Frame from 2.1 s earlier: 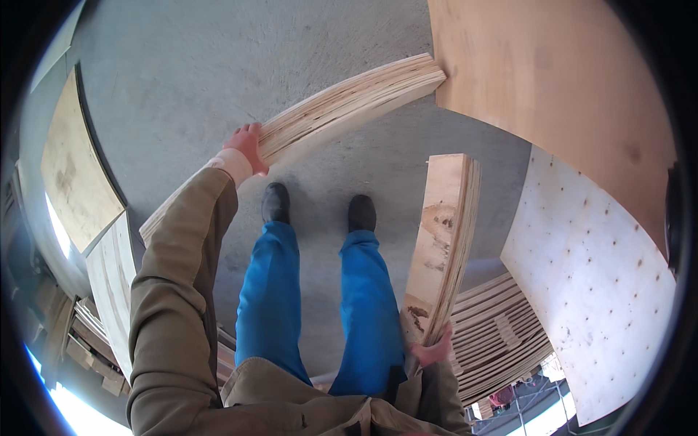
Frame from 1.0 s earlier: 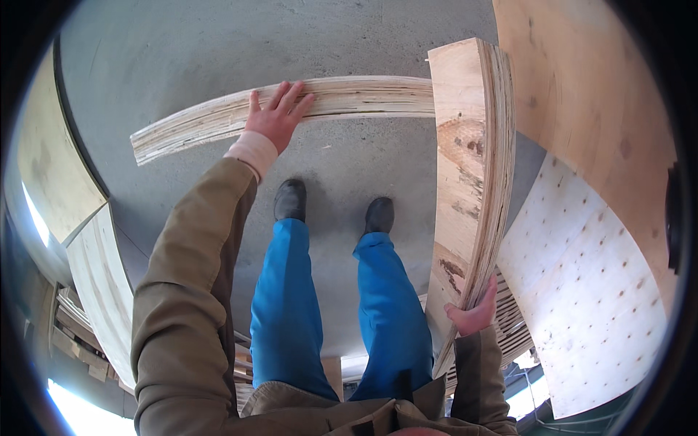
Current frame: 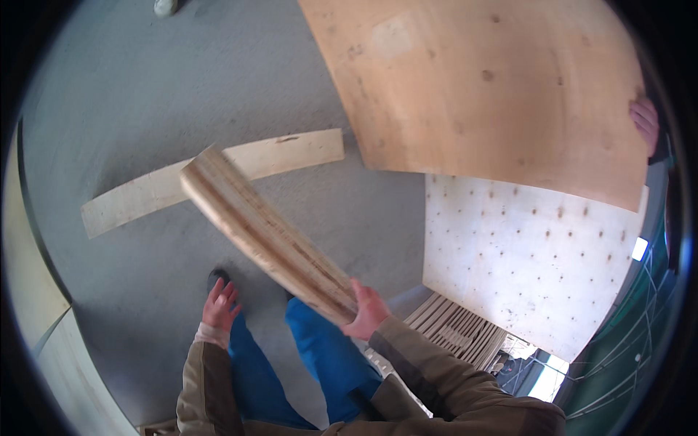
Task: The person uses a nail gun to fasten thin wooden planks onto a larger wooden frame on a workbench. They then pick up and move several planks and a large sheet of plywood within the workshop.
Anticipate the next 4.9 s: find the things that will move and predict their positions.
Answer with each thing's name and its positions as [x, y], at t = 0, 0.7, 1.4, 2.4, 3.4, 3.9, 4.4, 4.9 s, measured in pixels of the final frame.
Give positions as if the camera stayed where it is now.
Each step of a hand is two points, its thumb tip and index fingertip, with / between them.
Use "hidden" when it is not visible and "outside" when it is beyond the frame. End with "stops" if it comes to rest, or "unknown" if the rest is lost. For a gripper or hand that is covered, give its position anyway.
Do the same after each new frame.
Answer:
pale laminated plywood beam: [242, 161] [242, 161] [242, 161] [242, 161] [194, 175] [177, 170] [141, 148] [125, 171]
knotty laminated plywood beam: [300, 267] [260, 325] [226, 298] [304, 226] [327, 205] [328, 189] [322, 176] [306, 145]
left hand: [222, 293]/[219, 279] [169, 385]/[167, 346] [129, 372]/[135, 342] [197, 258]/[174, 206] [183, 197]/[193, 158] [156, 214]/[153, 170] [154, 215]/[118, 195] [150, 206]/[111, 203]
right hand: [343, 323]/[354, 278] [312, 351]/[279, 315] [263, 340]/[209, 301] [353, 288]/[369, 234] [336, 271]/[359, 233] [342, 254]/[364, 214] [341, 236]/[358, 200] [317, 181]/[333, 149]

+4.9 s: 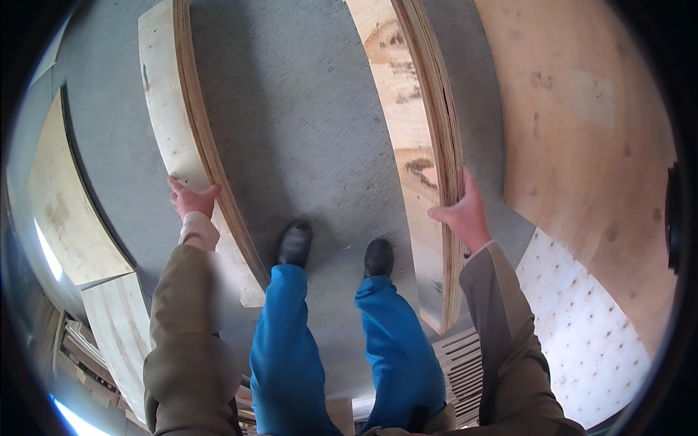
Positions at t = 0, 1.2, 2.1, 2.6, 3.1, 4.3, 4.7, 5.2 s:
pale laminated plywood beam: [185, 147] [195, 165] [195, 165] [195, 165] [195, 165] hidden hidden hidden
knotty laminated plywood beam: [423, 142] [446, 279] [446, 279] [446, 279] [446, 279] [446, 279] [446, 279] hidden
left hand: [216, 188]/[168, 179] [215, 230]/[180, 215] [220, 362]/[210, 349] [255, 411]/[251, 402] [240, 396]/[230, 383] [331, 422]/[330, 413] [429, 434]/[441, 428] outside
right hand: [433, 209]/[460, 167] [436, 274]/[442, 253] [445, 429]/[456, 409] [416, 400]/[429, 378] [400, 429]/[408, 416] [352, 430]/[355, 423] outside [345, 429]/[342, 425]

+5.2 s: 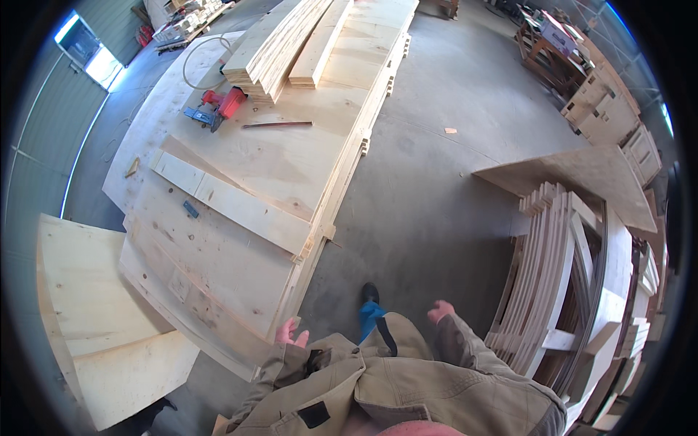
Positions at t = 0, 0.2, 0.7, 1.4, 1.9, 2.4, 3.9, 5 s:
pale laminated plywood beam: [273, 33] [273, 33] [273, 33] [273, 33] [279, 25] [293, 17] [352, 34] [347, 187]
left hand: [306, 332]/[288, 316] [318, 290]/[298, 272] [319, 160]/[293, 148] [245, 84]/[221, 61] [249, 87]/[229, 68] [272, 68]/[247, 65] [403, 63]/[369, 51] [473, 219]/[463, 237]
right hand: [429, 314]/[435, 304] [442, 250]/[447, 239] [478, 257]/[482, 259] [463, 149]/[464, 147] [468, 152]/[471, 150] [434, 115]/[435, 120] [342, 6]/[339, 16] [294, 155]/[293, 175]

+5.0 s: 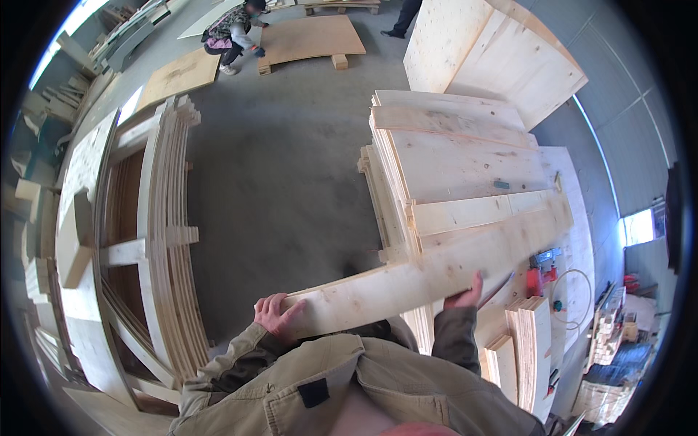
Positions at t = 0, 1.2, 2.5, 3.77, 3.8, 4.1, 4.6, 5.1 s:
pale laminated plywood beam: [425, 281] [271, 118] [290, 93] stops
left hand: [299, 327]/[304, 303] [235, 163]/[221, 150] [274, 113]/[267, 105] [274, 135]/[264, 134] [275, 134]/[265, 135] [274, 132]/[265, 137] [274, 120]/[266, 127] [269, 114]/[261, 121]
right hand: [480, 272]/[468, 260] [288, 94]/[285, 104] [302, 79]/[300, 85] [304, 108]/[312, 114] [303, 108]/[312, 114] [308, 99]/[317, 104] [327, 90]/[335, 94] [330, 80]/[340, 85]

